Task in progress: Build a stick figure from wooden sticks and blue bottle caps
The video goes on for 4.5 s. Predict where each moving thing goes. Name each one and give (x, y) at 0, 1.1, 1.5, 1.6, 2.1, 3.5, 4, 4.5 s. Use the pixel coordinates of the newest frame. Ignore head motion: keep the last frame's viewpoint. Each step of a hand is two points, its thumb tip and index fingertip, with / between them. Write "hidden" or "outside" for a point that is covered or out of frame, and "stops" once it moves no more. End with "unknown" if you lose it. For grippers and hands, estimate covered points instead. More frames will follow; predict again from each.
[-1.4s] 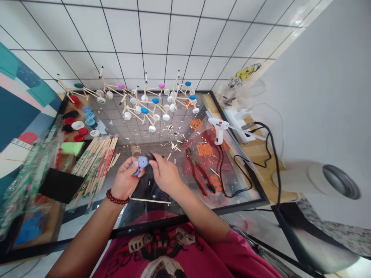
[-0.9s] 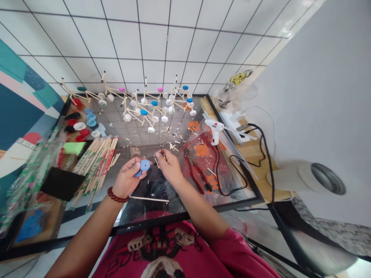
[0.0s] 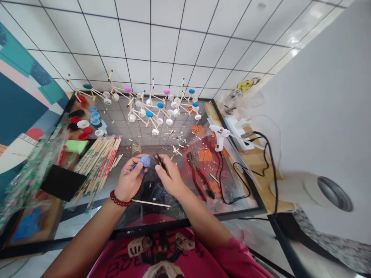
small black and yellow snips: (161, 162) (154, 166) (155, 166) (155, 161) (161, 164) (157, 174) (155, 177) (158, 174)
bunch of blue bottle caps: (143, 163) (142, 166) (145, 168) (142, 166) (142, 170) (90, 130) hidden hidden
left hand: (144, 164)/(142, 166) (140, 163)/(142, 166) (141, 164)/(143, 167) (140, 162)/(142, 164) (135, 152)/(145, 159) (101, 119)/(92, 123) (87, 116)/(85, 116) unknown
right hand: (152, 167)/(151, 160) (149, 171)/(146, 164) (150, 166)/(146, 167) (151, 164)/(148, 159) (150, 164)/(147, 160) (147, 175)/(143, 169) (148, 178)/(140, 174) (150, 174)/(145, 168)

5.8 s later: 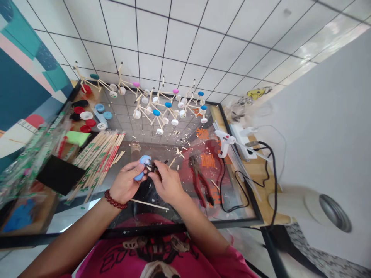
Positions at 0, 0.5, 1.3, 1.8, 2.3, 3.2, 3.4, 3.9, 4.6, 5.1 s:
bunch of blue bottle caps: (143, 165) (142, 166) (135, 160) (139, 162) (141, 162) (141, 162) (142, 162) (145, 163) (140, 169) (141, 165)
blue bottle cap with a hole: hidden hidden (134, 171) (141, 174) (142, 174) (141, 176) (138, 176) (143, 176) (153, 185) (153, 185)
left hand: (147, 166)/(141, 167) (148, 166)/(141, 163) (136, 157)/(139, 149) (143, 163)/(144, 151) (144, 162)/(145, 155) (143, 161)/(146, 156) (143, 163)/(146, 158) (143, 160)/(149, 159) (136, 158)/(147, 163) (137, 159)/(141, 159)
right hand: (147, 174)/(148, 162) (149, 173)/(145, 166) (153, 168)/(151, 163) (149, 173)/(150, 169) unknown

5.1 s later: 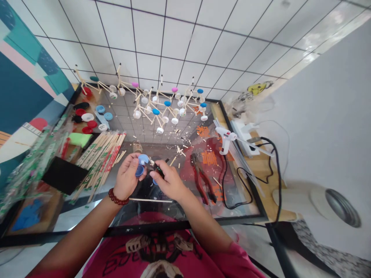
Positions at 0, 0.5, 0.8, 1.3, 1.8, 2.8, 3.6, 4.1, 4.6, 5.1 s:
small black and yellow snips: (157, 168) (158, 169) (151, 167) (151, 168) (151, 168) (151, 169) (150, 169) (155, 172) (156, 166) (150, 168)
left hand: (138, 158)/(142, 157) (138, 156)/(143, 154) (144, 162)/(148, 158) (144, 160)/(147, 158) (143, 155)/(148, 160) (146, 162)/(151, 161) (147, 163)/(150, 160) (147, 163)/(150, 157) (142, 159)/(149, 158) (141, 160)/(150, 162)

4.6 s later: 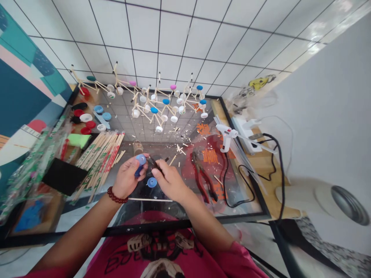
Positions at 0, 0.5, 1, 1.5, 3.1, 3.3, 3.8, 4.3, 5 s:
small black and yellow snips: (155, 165) (149, 167) (149, 167) (154, 165) (161, 164) (163, 167) (161, 162) (160, 159) (170, 157)
bunch of blue bottle caps: (140, 164) (142, 165) (143, 165) (142, 164) (138, 164) (136, 162) (125, 165) (125, 159) (122, 155)
left hand: (141, 159)/(148, 157) (140, 160)/(150, 162) (145, 163)/(150, 162) (144, 159)/(149, 156) (134, 154)/(148, 157) (136, 153)/(143, 153) (133, 153)/(129, 155) (134, 156)/(134, 154) (128, 152)/(127, 145)
right hand: (150, 170)/(152, 169) (146, 173)/(145, 171) (147, 173)/(148, 172) (149, 169)/(148, 168) (151, 168)/(153, 166) (155, 169)/(159, 168) (159, 164)/(161, 157) (159, 160)/(160, 151) (170, 156)/(170, 147)

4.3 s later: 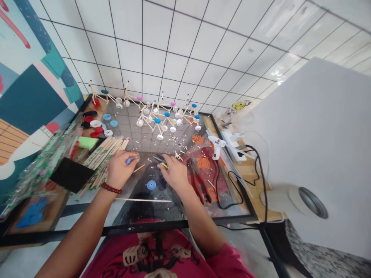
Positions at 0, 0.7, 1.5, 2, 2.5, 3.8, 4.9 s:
small black and yellow snips: (161, 161) (169, 161) (139, 151) (169, 158) (179, 165) (179, 165) (169, 159)
bunch of blue bottle caps: (129, 161) (128, 157) (112, 153) (125, 152) (131, 152) (147, 167) (136, 158)
left hand: (137, 158)/(137, 157) (133, 154)/(133, 148) (111, 142)/(112, 144) (119, 146)/(123, 140) (130, 157)/(130, 142) (145, 156)/(149, 157) (137, 151)/(137, 152)
right hand: (159, 164)/(160, 156) (168, 161)/(169, 153) (144, 152)/(142, 148) (172, 157)/(168, 151) (153, 188)/(144, 173) (146, 168)/(147, 163) (172, 161)/(171, 162)

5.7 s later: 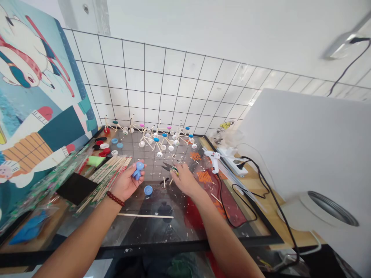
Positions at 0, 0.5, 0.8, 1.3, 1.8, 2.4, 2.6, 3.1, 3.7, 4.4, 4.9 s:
small black and yellow snips: (170, 168) (160, 173) (158, 176) (156, 176) (156, 175) (157, 176) (156, 175) (156, 176) (156, 178) (151, 183) (162, 174)
bunch of blue bottle caps: (138, 170) (144, 172) (146, 173) (146, 172) (147, 171) (148, 174) (147, 175) (145, 177) (145, 178) (141, 181) (141, 177)
left hand: (140, 165)/(141, 160) (148, 171)/(147, 164) (149, 175)/(147, 165) (152, 176)/(149, 166) (152, 174)/(150, 167) (152, 174)/(153, 168) (152, 174)/(153, 171) (148, 170)/(152, 174) (148, 172)/(150, 178) (144, 168)/(143, 185) (143, 166)/(145, 175)
right hand: (173, 172)/(171, 167) (159, 179)/(158, 173) (156, 181)/(156, 176) (156, 182)/(157, 180) (157, 183)/(156, 181) (159, 182)/(159, 179) (158, 182)/(158, 180) (157, 183)/(156, 181) (158, 184)/(155, 182) (150, 183)/(153, 191) (161, 179)/(161, 172)

